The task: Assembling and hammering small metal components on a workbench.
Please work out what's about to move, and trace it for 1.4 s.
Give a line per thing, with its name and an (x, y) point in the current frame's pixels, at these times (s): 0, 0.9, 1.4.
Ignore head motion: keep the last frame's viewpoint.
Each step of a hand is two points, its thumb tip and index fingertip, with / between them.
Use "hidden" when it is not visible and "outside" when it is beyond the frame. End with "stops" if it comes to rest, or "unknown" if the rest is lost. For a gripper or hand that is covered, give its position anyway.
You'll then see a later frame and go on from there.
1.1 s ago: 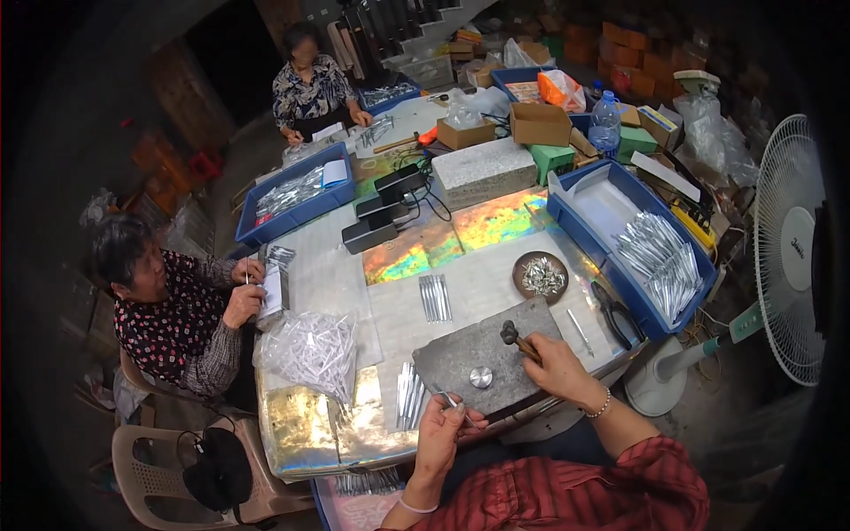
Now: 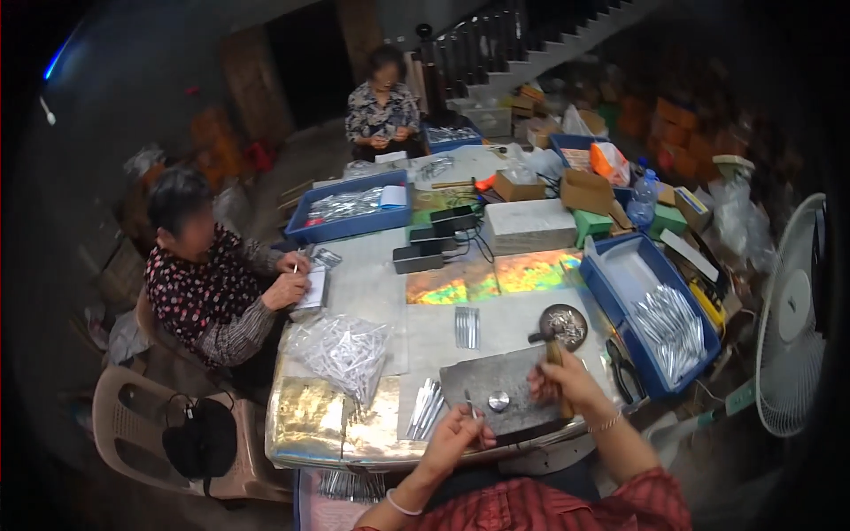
small hammer with wooden handle: (552, 354) (549, 372) (549, 377)
right hand: (545, 364)/(539, 365) (539, 384)/(538, 382) (539, 389)/(537, 390)

